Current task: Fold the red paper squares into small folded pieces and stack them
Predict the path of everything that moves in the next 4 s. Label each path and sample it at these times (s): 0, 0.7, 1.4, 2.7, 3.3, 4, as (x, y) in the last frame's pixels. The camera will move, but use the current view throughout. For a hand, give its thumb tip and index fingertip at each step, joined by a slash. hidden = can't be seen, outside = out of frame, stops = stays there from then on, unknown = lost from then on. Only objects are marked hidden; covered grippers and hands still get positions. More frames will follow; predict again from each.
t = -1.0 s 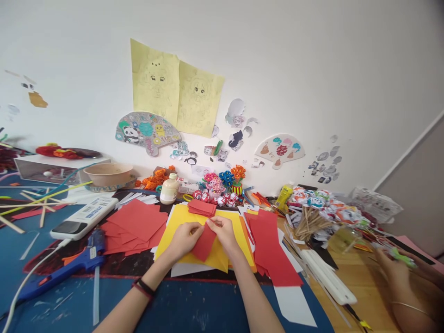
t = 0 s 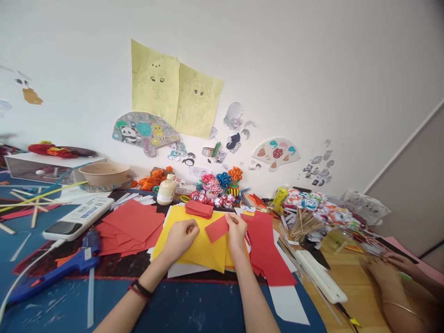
red paper square: (217, 228) (209, 221) (204, 222) (210, 227) (197, 245) (193, 217)
left hand: (196, 227)/(194, 235) (206, 226)/(207, 214) (204, 226)/(201, 207) (201, 222)/(199, 225) (197, 223)/(197, 229) (184, 210)/(182, 210)
right hand: (226, 214)/(225, 215) (212, 218)/(207, 210) (208, 219)/(206, 211) (220, 214)/(219, 216) (201, 230)/(201, 235) (206, 219)/(201, 217)

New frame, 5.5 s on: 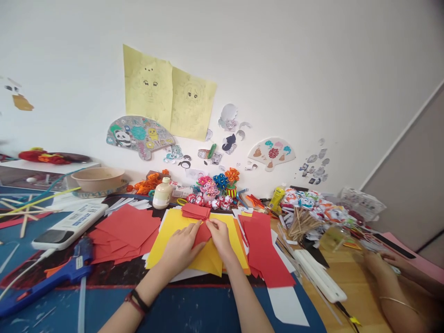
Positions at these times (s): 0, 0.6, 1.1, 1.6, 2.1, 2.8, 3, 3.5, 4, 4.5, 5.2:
red paper square: (203, 233) (199, 226) (195, 240) (197, 240) (195, 247) (192, 261) (191, 261) (193, 249) (192, 236) (194, 231) (195, 227)
left hand: (204, 241)/(204, 224) (195, 224)/(198, 215) (190, 218)/(192, 221) (192, 223)/(192, 221) (196, 224)/(195, 227) (197, 233)/(195, 238) (196, 233)/(196, 236) (194, 226)/(192, 230) (185, 221)/(185, 223) (187, 221)/(182, 231) (189, 221)/(190, 225)
right hand: (207, 220)/(205, 224) (207, 222)/(200, 221) (202, 227)/(200, 227) (201, 226)/(200, 225) (204, 227)/(201, 226) (198, 235)/(196, 239) (198, 233)/(197, 238) (201, 227)/(201, 228) (206, 224)/(204, 224) (204, 224)/(200, 224) (202, 226)/(199, 227)

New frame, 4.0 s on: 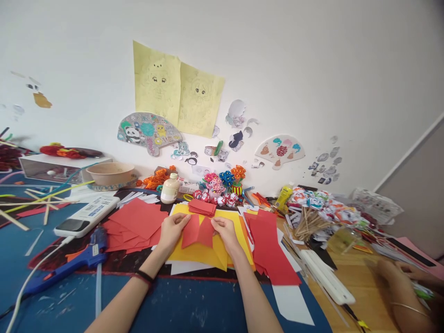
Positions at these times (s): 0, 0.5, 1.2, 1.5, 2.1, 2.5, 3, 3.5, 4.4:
red paper square: (198, 231) (201, 227) (201, 222) (204, 220) (202, 219) (202, 220) (204, 225) (203, 224) (201, 222)
left hand: (191, 216)/(192, 218) (194, 216)/(189, 226) (195, 217)/(196, 220) (200, 223)/(198, 225) (196, 219)/(195, 219) (199, 221)/(196, 223) (198, 219)/(199, 224) (197, 222)/(195, 229) (195, 222)/(191, 231)
right hand: (212, 220)/(210, 220) (210, 220)/(206, 220) (209, 222)/(205, 223) (210, 221)/(207, 219) (208, 222)/(209, 227) (210, 220)/(208, 233) (200, 226)/(207, 236) (205, 227)/(208, 235) (202, 229)/(213, 239)

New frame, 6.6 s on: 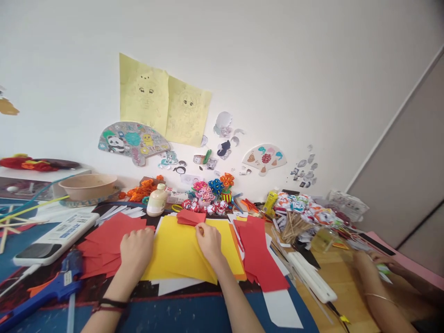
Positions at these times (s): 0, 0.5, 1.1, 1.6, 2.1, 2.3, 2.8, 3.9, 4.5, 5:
red paper square: hidden hidden (196, 228) (188, 236) (186, 233) (188, 235) (187, 234) (182, 246) (183, 247) (186, 249)
left hand: (147, 234)/(148, 240) (169, 227)/(169, 228) (194, 234)/(191, 221) (187, 227)/(184, 225) (186, 225)/(186, 224) (187, 225)/(186, 224) (186, 225)/(186, 223) (190, 228)/(188, 233) (187, 225)/(187, 230) (187, 227)/(185, 237)
right hand: (200, 228)/(198, 230) (198, 222)/(188, 230) (213, 216)/(199, 213) (194, 232)/(192, 228) (192, 237)/(190, 236) (199, 226)/(193, 231) (195, 227)/(195, 236) (194, 230)/(193, 240) (195, 231)/(194, 242) (196, 231)/(197, 244)

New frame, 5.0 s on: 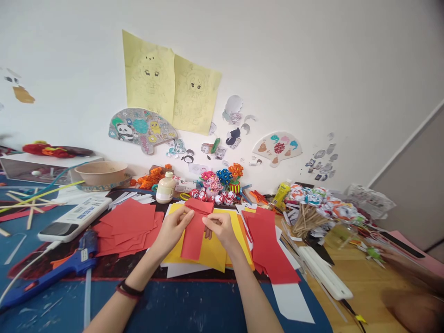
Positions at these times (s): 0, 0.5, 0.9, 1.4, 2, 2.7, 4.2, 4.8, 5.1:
red paper square: (194, 236) (195, 230) (200, 223) (204, 219) (204, 234) (211, 222) hidden (189, 214) (192, 220)
left hand: (194, 214)/(192, 223) (196, 216)/(195, 225) (198, 217)/(195, 228) (198, 216)/(194, 231) (200, 224)/(198, 233) (195, 224)/(193, 234) unknown
right hand: (203, 218)/(205, 231) (206, 216)/(208, 227) (211, 211)/(210, 223) (217, 208)/(215, 217) (206, 218)/(209, 224) (218, 210)/(222, 220) (200, 220)/(197, 219) (196, 221)/(193, 208) (195, 222)/(194, 206)

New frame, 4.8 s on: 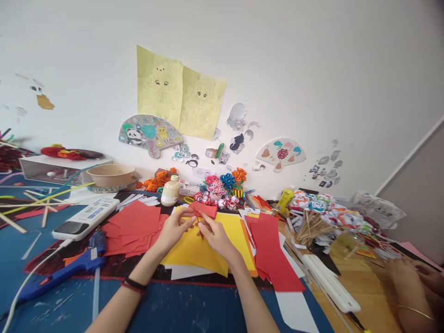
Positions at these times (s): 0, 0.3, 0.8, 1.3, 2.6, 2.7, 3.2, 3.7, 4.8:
red paper square: (194, 216) (196, 222) (200, 221) (208, 225) (215, 233) (213, 230) (203, 240) (186, 218) (216, 226)
left hand: (196, 216)/(195, 212) (197, 217)/(195, 212) (193, 218)/(191, 210) (205, 231)/(213, 214) (205, 232)/(201, 246) (203, 227)/(200, 240) (203, 225)/(197, 232) (178, 206)/(178, 206) (203, 224)/(203, 223)
right hand: (200, 224)/(198, 211) (199, 224)/(198, 209) (213, 213)/(209, 205) (218, 211)/(214, 207) (221, 213)/(219, 217) (222, 212)/(220, 216) (204, 229)/(201, 233) (208, 224)/(205, 222) (218, 215)/(219, 219)

